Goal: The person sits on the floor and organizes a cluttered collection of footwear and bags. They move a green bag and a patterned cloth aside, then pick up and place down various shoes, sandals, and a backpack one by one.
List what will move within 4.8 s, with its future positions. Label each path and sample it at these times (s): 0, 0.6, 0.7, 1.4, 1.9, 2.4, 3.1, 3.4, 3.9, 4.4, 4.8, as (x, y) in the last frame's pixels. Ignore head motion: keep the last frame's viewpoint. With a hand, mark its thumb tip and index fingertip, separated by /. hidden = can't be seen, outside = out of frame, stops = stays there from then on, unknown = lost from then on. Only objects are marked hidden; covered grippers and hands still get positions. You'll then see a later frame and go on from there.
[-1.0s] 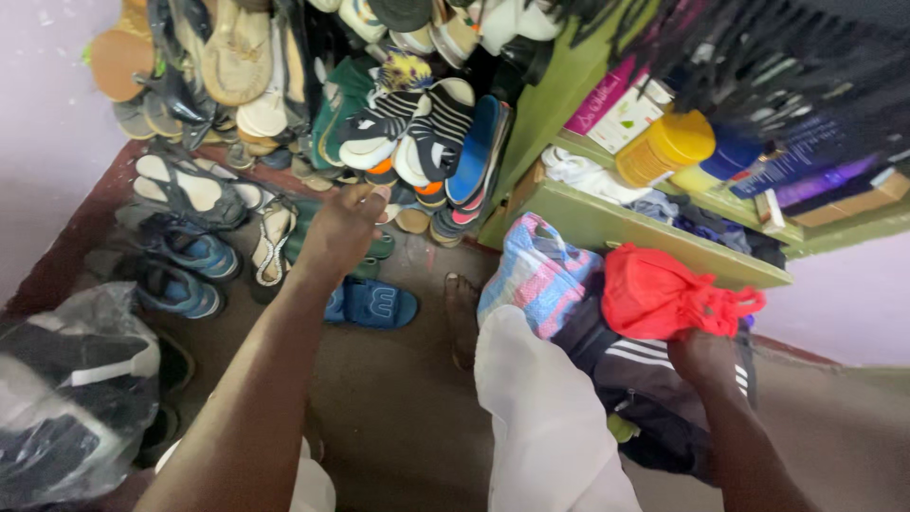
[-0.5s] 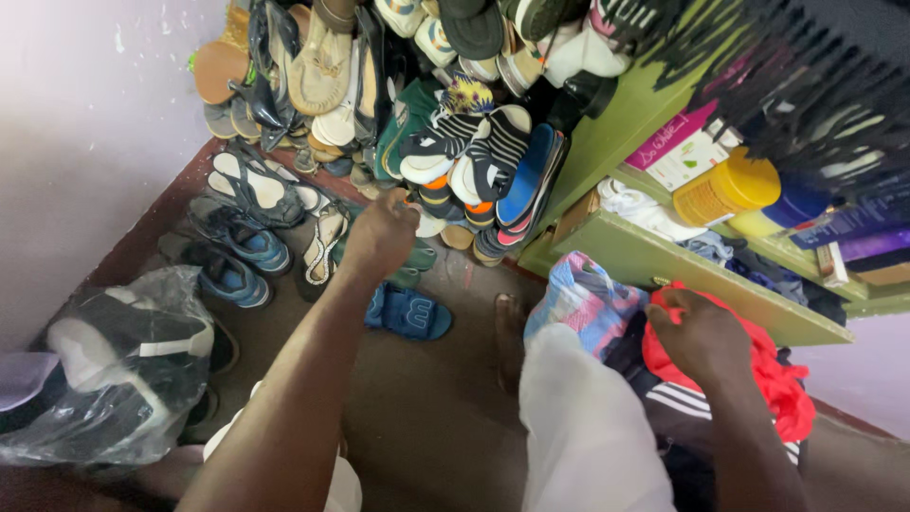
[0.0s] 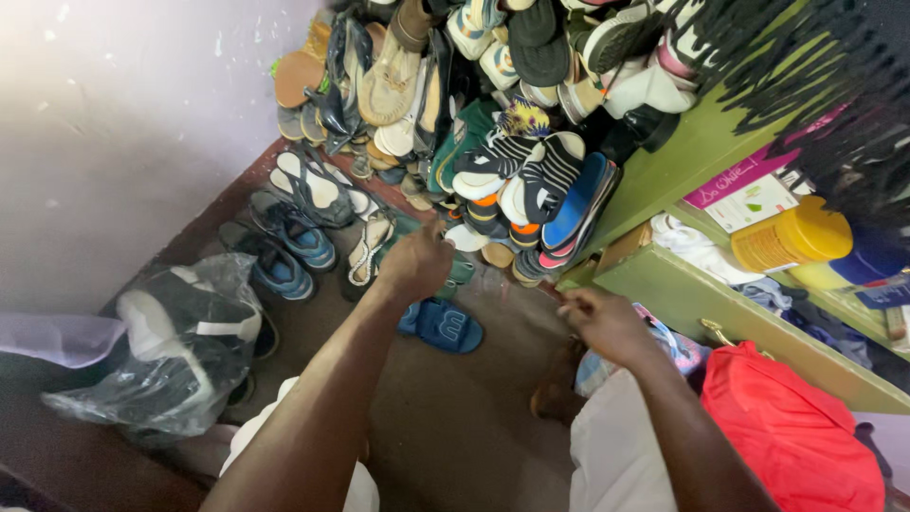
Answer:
black sneaker with white stripes: (491, 164) (491, 164) (491, 164) (465, 159) (467, 164) (531, 167) (525, 176) (524, 171) (522, 163) (504, 235) (369, 351)
black sneaker with white stripes: (543, 178) (543, 178) (543, 178) (543, 178) (543, 178) (543, 178) (498, 197) (495, 197) (493, 192) (470, 268) (398, 380)
left hand: (446, 243)/(433, 219) (384, 248)/(384, 223) (391, 246)/(392, 216) (412, 241)/(406, 219) (411, 239)/(406, 217) (411, 232)/(411, 213) (410, 229)/(405, 213) (413, 232)/(404, 215) (407, 228)/(400, 213) (343, 224)/(353, 208) (288, 226)/(292, 205)
right hand: (568, 312)/(565, 298) (482, 289)/(482, 291) (480, 264)/(475, 272) (458, 175)/(453, 186) (458, 167)/(449, 177) (536, 212)/(542, 200) (513, 191)/(510, 204) (507, 183)/(507, 191) (515, 185)/(510, 183) (492, 285)/(494, 268) (387, 376)/(383, 359)

